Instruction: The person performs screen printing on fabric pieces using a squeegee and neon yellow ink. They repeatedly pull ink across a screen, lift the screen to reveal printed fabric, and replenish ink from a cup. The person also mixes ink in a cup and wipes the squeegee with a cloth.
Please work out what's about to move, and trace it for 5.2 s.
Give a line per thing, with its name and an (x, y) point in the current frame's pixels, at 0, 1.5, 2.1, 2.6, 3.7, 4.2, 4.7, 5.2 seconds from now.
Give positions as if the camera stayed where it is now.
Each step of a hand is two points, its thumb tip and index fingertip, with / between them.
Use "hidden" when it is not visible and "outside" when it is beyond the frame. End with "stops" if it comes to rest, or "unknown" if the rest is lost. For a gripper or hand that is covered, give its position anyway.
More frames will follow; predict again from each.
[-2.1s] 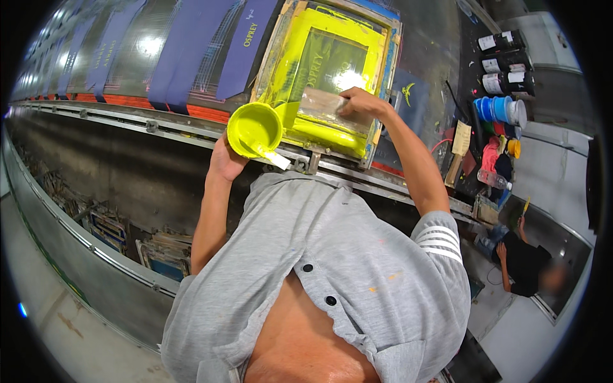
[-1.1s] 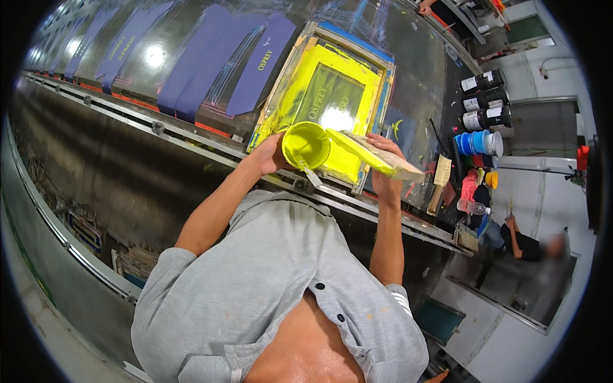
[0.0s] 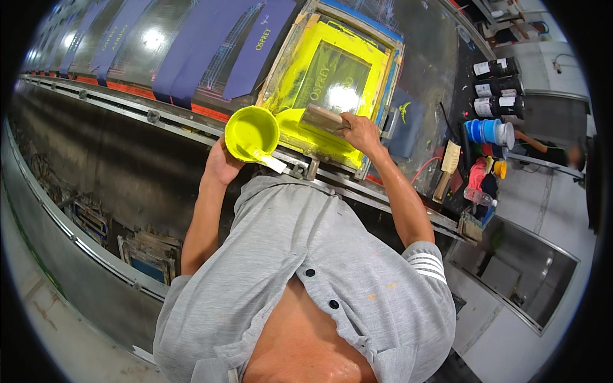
neon yellow ink cup: (252, 134) (305, 140) (301, 141) (253, 133) (262, 134) (292, 141) (316, 140) (266, 133)
wooden squeegee: (330, 123) (378, 159) (354, 135) (332, 121) (346, 121) (370, 151) (364, 147) (333, 127)
metal ink spatula: (267, 160) (315, 165) (312, 171) (275, 156) (283, 159) (302, 167) (326, 172) (286, 160)
left hand: (229, 130)/(243, 125) (283, 125)/(299, 126) (278, 131)/(293, 129) (230, 133)/(244, 127) (238, 132)/(251, 127) (271, 130)/(285, 130) (292, 127)/(308, 129) (241, 130)/(254, 124)
right hand: (343, 132)/(343, 122) (371, 161)/(375, 148) (347, 135)/(349, 124) (344, 132)/(346, 116) (352, 134)/(350, 114) (364, 157)/(369, 144) (361, 151)/(367, 139) (355, 135)/(352, 125)

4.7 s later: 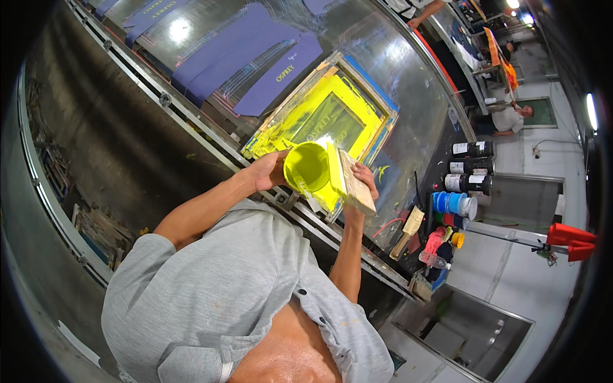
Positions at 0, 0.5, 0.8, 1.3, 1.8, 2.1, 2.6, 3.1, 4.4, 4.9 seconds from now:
neon yellow ink cup: (307, 167) (265, 149) (248, 143) (253, 145) (260, 147) (249, 147) (249, 152) (249, 154) (295, 163) (255, 148)
wooden squeegee: (351, 180) (322, 161) (314, 149) (321, 147) (321, 161) (322, 157) (308, 152) (323, 149) (344, 166) (319, 156)
metal ink spatula: (309, 197) (275, 178) (259, 170) (261, 171) (268, 175) (259, 174) (262, 178) (263, 179) (299, 193) (266, 174)
left hand: (290, 149)/(303, 155) (243, 138)/(256, 137) (227, 137)/(240, 134) (236, 136)/(250, 134) (241, 138)/(255, 137) (229, 140)/(242, 136) (228, 145)/(241, 141) (227, 149)/(239, 145) (274, 145)/(287, 149) (234, 141)/(246, 139)
right hand: (347, 182)/(354, 174) (339, 172)/(338, 163) (318, 157)/(315, 149) (323, 154)/(320, 147) (327, 172)/(323, 161) (330, 167)/(330, 157) (314, 161)/(315, 152) (333, 154)/(328, 144) (342, 165)/(341, 157) (329, 166)/(329, 155)

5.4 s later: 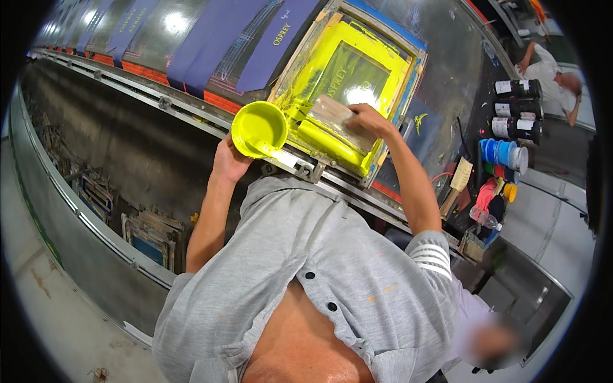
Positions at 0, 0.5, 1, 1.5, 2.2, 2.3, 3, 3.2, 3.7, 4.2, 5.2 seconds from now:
neon yellow ink cup: (259, 129) (275, 135) (317, 142) (316, 140) (258, 136) (260, 134) (269, 131) (268, 133) (291, 135) (316, 138) (258, 133)
wooden squeegee: (338, 126) (363, 154) (387, 172) (370, 168) (330, 118) (334, 120) (346, 124) (353, 132) (376, 161) (366, 177) (334, 107)
metal ink spatula: (277, 154) (288, 162) (325, 172) (323, 170) (273, 161) (274, 159) (285, 157) (284, 158) (301, 163) (328, 170) (276, 157)
left hand: (236, 129)/(249, 122) (252, 126)/(266, 124) (295, 126)/(311, 129) (294, 130)/(310, 131) (238, 135)/(253, 129) (239, 135)/(254, 129) (246, 129)/(260, 124) (245, 130)/(259, 126) (268, 124)/(284, 126) (291, 128)/(308, 126) (237, 136)/(250, 129)
right hand: (345, 124)/(343, 115) (362, 160)/(371, 151) (386, 178)/(397, 165) (376, 173)/(379, 167) (341, 123)/(331, 113) (344, 125)/(335, 114) (354, 129)/(350, 116) (364, 142)/(359, 125) (383, 173)/(385, 155) (377, 187)/(378, 171) (344, 115)/(339, 99)

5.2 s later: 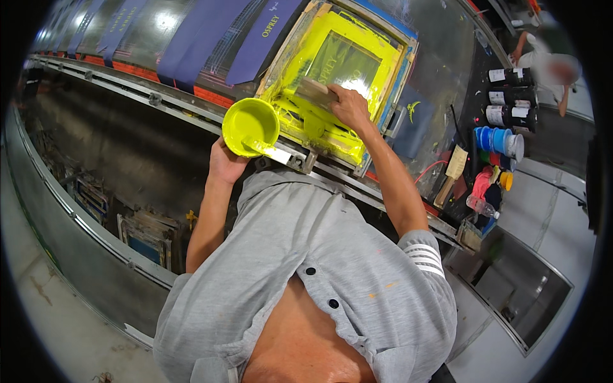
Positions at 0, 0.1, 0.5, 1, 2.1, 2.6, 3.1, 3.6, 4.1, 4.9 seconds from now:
neon yellow ink cup: (250, 127) (252, 126) (243, 123) (247, 123) (318, 129) (295, 129) (245, 123) (243, 114) (249, 118) (313, 120)
wooden squeegee: (326, 98) (320, 103) (309, 109) (336, 116) (381, 150) (354, 114) (324, 98) (316, 111) (352, 118) (386, 137)
metal ink spatula: (269, 150) (272, 150) (264, 146) (266, 145) (328, 162) (307, 164) (262, 148) (262, 136) (265, 142) (322, 152)
left hand: (228, 131)/(241, 123) (230, 130)/(244, 122) (222, 127)/(234, 117) (225, 125)/(238, 118) (293, 118)/(311, 119) (269, 118)/(285, 116) (224, 125)/(239, 117) (222, 118)/(236, 109) (226, 119)/(240, 112) (289, 107)/(309, 108)
right hand: (336, 105)/(330, 89) (333, 109)/(327, 93) (317, 111)/(313, 94) (344, 114)/(338, 100) (389, 177)/(386, 155) (354, 129)/(353, 117) (327, 107)/(329, 93) (315, 106)/(315, 94) (358, 127)/(356, 115) (388, 156)/(387, 139)

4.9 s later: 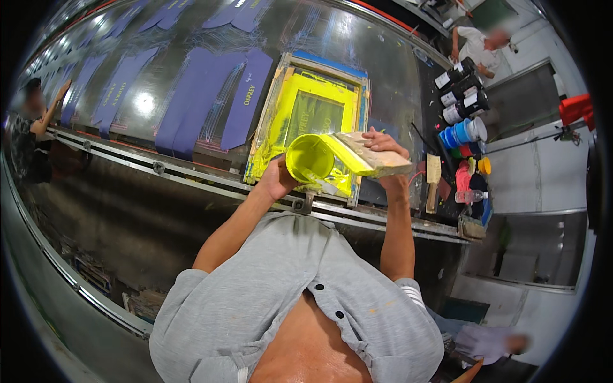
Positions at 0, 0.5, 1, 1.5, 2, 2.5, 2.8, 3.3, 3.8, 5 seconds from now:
neon yellow ink cup: (309, 159) (311, 158) (286, 152) (269, 136) (270, 142) (277, 159) (310, 175) (413, 180) (425, 167) (431, 175)
wooden squeegee: (370, 155) (357, 137) (343, 117) (363, 146) (361, 121) (368, 127) stops
metal ink spatula: (323, 183) (327, 189) (294, 179) (282, 160) (285, 170) (282, 184) (316, 200) (420, 200) (434, 185) hidden
clear plastic bottle: (470, 196) (470, 196) (470, 196) (470, 196) (470, 196) (470, 196) (470, 196) (483, 198) (481, 187) (460, 193)
left hand: (288, 152)/(304, 150) (286, 147)/(303, 143) (268, 138)/(286, 139) (251, 135)/(265, 129) (249, 138)/(264, 133) (267, 153)/(281, 151) (298, 166)/(312, 165) (396, 175)/(406, 173) (416, 162)/(424, 161) (421, 168)/(425, 167)
right hand: (376, 158)/(371, 148) (361, 140)/(363, 132) (356, 125)/(352, 113) (368, 153)/(368, 140) (365, 114)/(367, 111) (382, 164)/(389, 162) (419, 208)/(422, 208) (471, 186)/(472, 188) (480, 187)/(481, 186) (457, 181)/(449, 187)

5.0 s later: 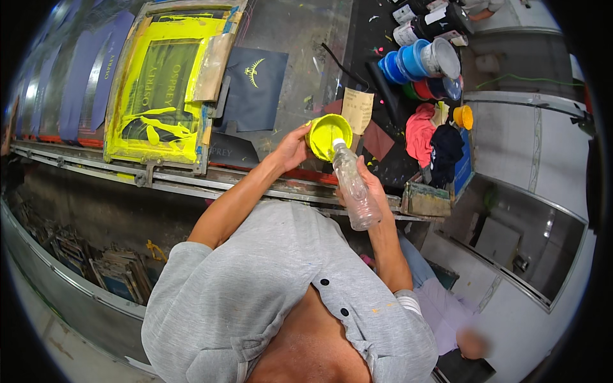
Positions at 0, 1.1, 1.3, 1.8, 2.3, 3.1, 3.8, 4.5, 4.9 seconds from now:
neon yellow ink cup: (330, 136) (336, 135) (336, 133) (337, 131) (333, 123) (330, 133) (318, 175) (220, 256) (182, 272)
metal ink spatula: hidden hidden hidden (339, 152) (339, 149) (343, 164) (335, 201) (229, 281) (186, 301)
clear plastic bottle: (355, 187) (365, 185) (365, 186) (368, 190) (414, 162) (420, 169) stops
left hand: (310, 123)/(323, 122) (317, 120)/(330, 121) (317, 119)/(330, 120) (320, 117)/(332, 119) (312, 111)/(326, 111) (305, 125)/(323, 123) (286, 165)/(308, 159) (192, 249)/(212, 244) (159, 267)/(172, 262)
right hand: (362, 157)/(341, 169) (370, 155)/(350, 168) (372, 155)/(351, 167) (379, 174)/(364, 169) (415, 160)/(427, 162) (356, 176)/(358, 168) (359, 197)/(358, 195) (244, 283)/(245, 278) (193, 305)/(196, 301)

